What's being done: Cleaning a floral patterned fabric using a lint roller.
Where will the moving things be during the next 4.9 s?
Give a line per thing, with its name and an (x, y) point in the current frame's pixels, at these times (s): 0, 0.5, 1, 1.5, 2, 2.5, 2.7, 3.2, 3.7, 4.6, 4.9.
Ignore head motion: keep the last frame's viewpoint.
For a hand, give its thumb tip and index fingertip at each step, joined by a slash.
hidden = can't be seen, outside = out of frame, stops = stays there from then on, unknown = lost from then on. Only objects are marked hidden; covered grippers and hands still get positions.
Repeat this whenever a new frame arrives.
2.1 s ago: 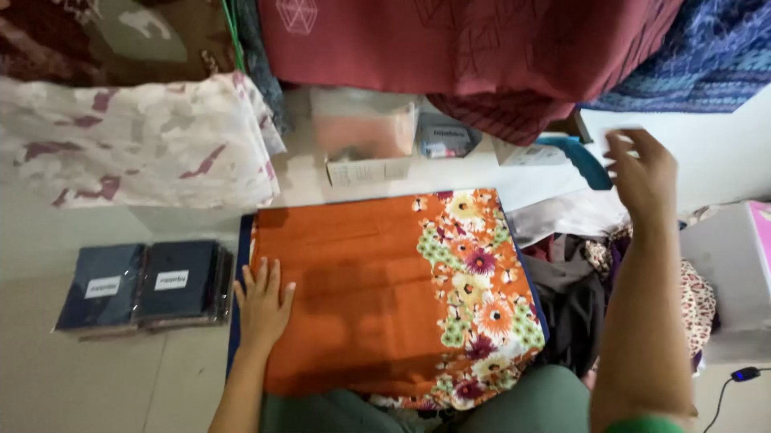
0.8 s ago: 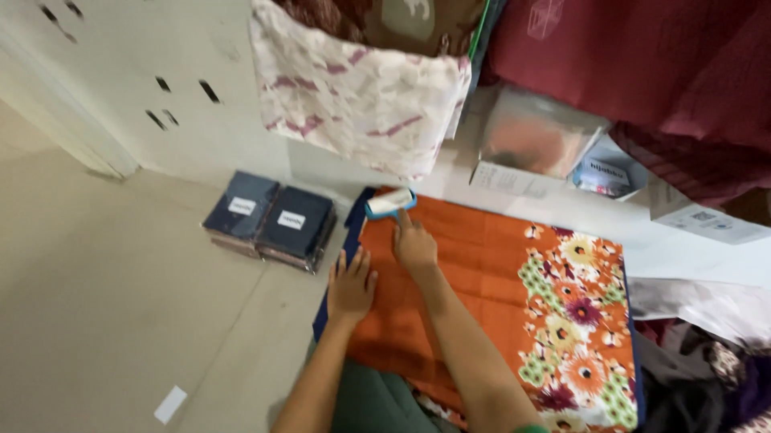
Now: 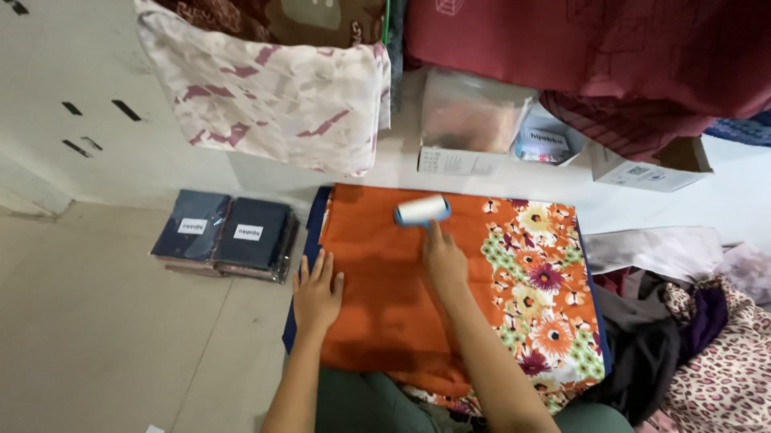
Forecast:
blue-handled lint roller: (425, 219) (470, 323) (474, 218) (507, 333) (520, 219) (549, 341) (578, 320) (562, 225) (586, 327) (532, 278) (581, 288)
right hand: (427, 242)/(432, 220) (477, 362)/(481, 332) (470, 241)/(481, 219) (506, 377)/(519, 344) (518, 241)/(526, 221) (550, 386)/(564, 352) (575, 359)/(590, 330) (566, 242)/(575, 224) (613, 362)/(606, 325) (568, 289)/(544, 268) (622, 307)/(596, 281)

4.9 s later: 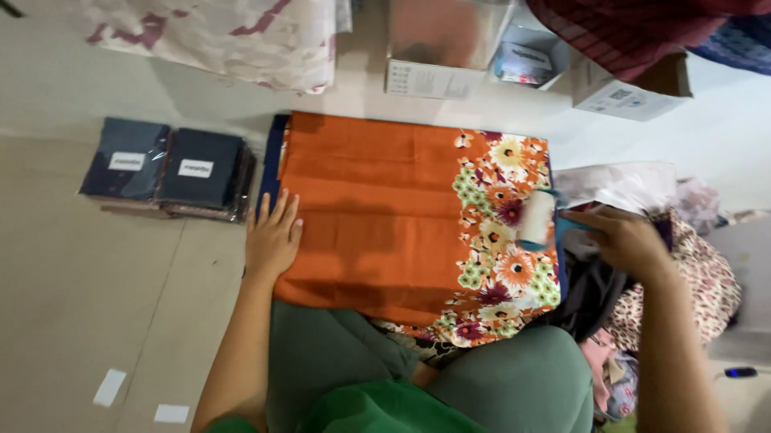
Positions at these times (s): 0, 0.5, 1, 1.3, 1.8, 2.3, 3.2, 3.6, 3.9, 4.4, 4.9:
blue-handled lint roller: (549, 220) (346, 234) (570, 249) (425, 249) (436, 252) (576, 259) (670, 90) stops
orange floral fabric: (414, 224) (414, 224) (414, 224) (414, 224) (414, 224) (414, 224) (414, 224) (411, 226) (417, 224) (423, 235) (424, 210)
left hand: (301, 221)/(296, 196) (302, 219)/(300, 195) (301, 219)/(300, 195) (300, 221)/(299, 196) (298, 222)/(298, 196) (302, 219)/(296, 193) (258, 229)/(260, 224) (261, 292)/(249, 287) (273, 295)/(263, 302) (249, 240)/(249, 247) (278, 102)/(273, 107)
right hand: (586, 237)/(564, 213) (379, 235)/(363, 230) (604, 260)/(583, 242) (455, 253)/(438, 249) (467, 255)/(449, 246) (615, 278)/(594, 253) (716, 174)/(727, 159) (553, 309)/(548, 306) (538, 315)/(532, 310) (598, 267)/(588, 259) (583, 149)/(583, 155)

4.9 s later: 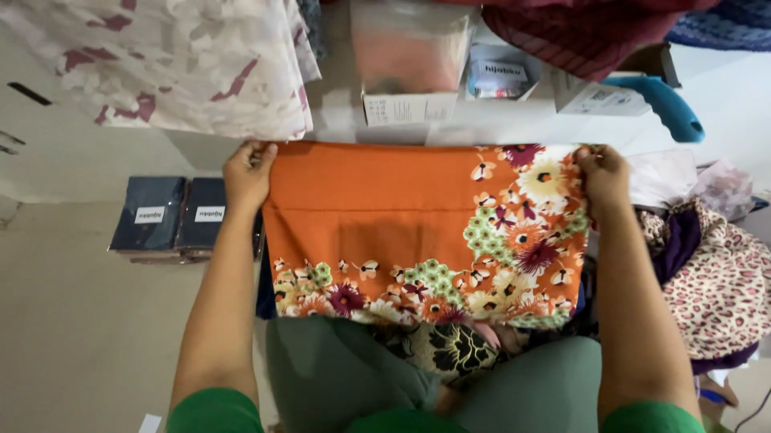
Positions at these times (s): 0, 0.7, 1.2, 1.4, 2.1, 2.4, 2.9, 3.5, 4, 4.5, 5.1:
orange floral fabric: (424, 231) (417, 235) (416, 232) (418, 226) (430, 228) (428, 230) (418, 217) (413, 235) (414, 234) (413, 232) (419, 230)
left hand: (273, 146)/(270, 152) (295, 149)/(286, 153) (275, 244)/(273, 242) (271, 292)/(271, 283) (284, 289)/(285, 290) (279, 285)/(286, 286) (261, 230)/(268, 230) (269, 282)/(274, 288) (266, 276)/(272, 288) (273, 289)/(269, 286) (335, 244)/(325, 220)
right hand: (579, 150)/(579, 156) (539, 155)/(549, 158) (574, 244)/(587, 240) (572, 293)/(579, 294) (558, 296)/(574, 288) (556, 296)/(574, 268) (588, 254)/(586, 242) (572, 293)/(566, 281) (580, 293)/(576, 276) (581, 304)/(574, 283) (394, 263)/(399, 230)

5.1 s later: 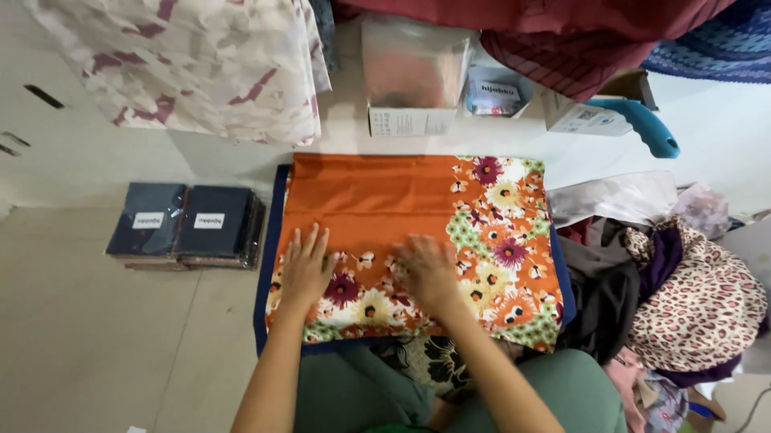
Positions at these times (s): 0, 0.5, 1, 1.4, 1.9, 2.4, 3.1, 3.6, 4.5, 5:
blue-handled lint roller: (632, 111) (632, 111) (459, 204) (367, 254) (336, 213) (407, 238) (448, 308) (440, 173) (503, 180) (541, 322)
left hand: (338, 256)/(328, 232) (341, 259)/(329, 231) (302, 258)/(298, 235) (308, 260)/(294, 240) (306, 263)/(293, 240) (310, 262)/(295, 239) (309, 266)/(293, 242) stops
right hand: (396, 275)/(401, 243) (663, 197)/(657, 205) unknown

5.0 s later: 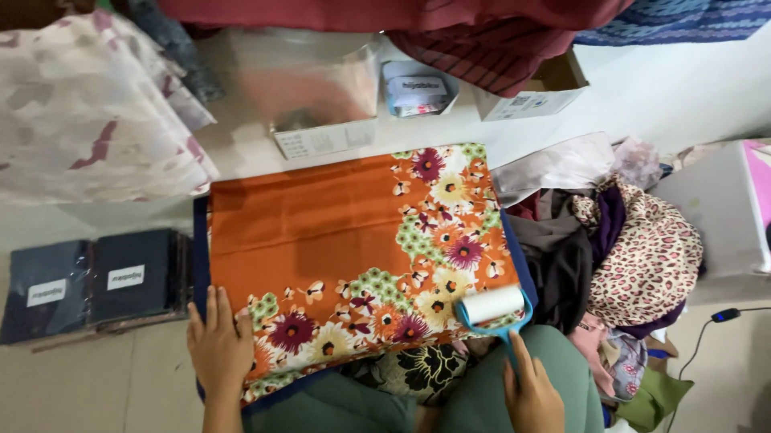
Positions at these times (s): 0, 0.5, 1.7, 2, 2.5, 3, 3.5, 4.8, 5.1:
blue-handled lint roller: (499, 319) (464, 173) (559, 88) stops
orange floral fabric: (359, 259) (359, 259) (359, 259) (359, 259) (359, 265) (358, 274) (357, 214) (362, 257) (361, 253)
left hand: (242, 311)/(219, 288) (240, 312)/(217, 290) (221, 314)/(208, 303) (212, 355)/(206, 379) (229, 397)/(221, 401) (191, 371)/(208, 369) (128, 241)/(133, 245) (253, 313)/(242, 295) (274, 305)/(260, 277)
right hand: (503, 361)/(512, 327) (469, 198)/(474, 179) (549, 235)/(542, 227) (525, 317)/(534, 318) (503, 326)/(510, 325) (531, 286)/(520, 290) (564, 165)/(559, 164) (502, 242)/(506, 244) (468, 191)/(475, 187)

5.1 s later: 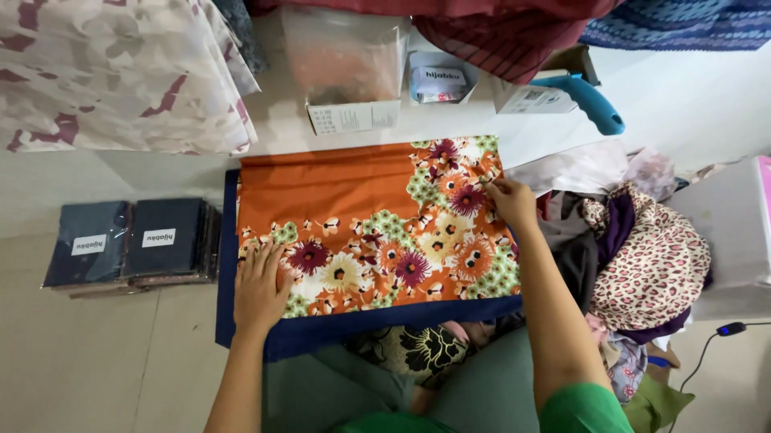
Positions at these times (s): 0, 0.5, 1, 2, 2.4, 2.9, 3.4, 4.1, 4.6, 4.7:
blue-handled lint roller: (576, 87) (576, 87) (576, 87) (565, 119) (315, 285) (481, 269) (397, 238) (542, 289) (491, 199) (500, 222)
left hand: (293, 274)/(283, 247) (295, 273)/(284, 246) (294, 275)/(285, 247) (247, 265)/(255, 248) (273, 265)/(271, 246) (273, 275)/(271, 250) stops
right hand: (483, 187)/(490, 184) (515, 157)/(520, 156) (464, 252)/(478, 227) (573, 168)/(599, 147) (347, 296)/(332, 278) (518, 281)/(501, 259) (424, 250)/(410, 228) (568, 325)/(567, 289) (497, 222)/(507, 200) (509, 251)/(519, 227)

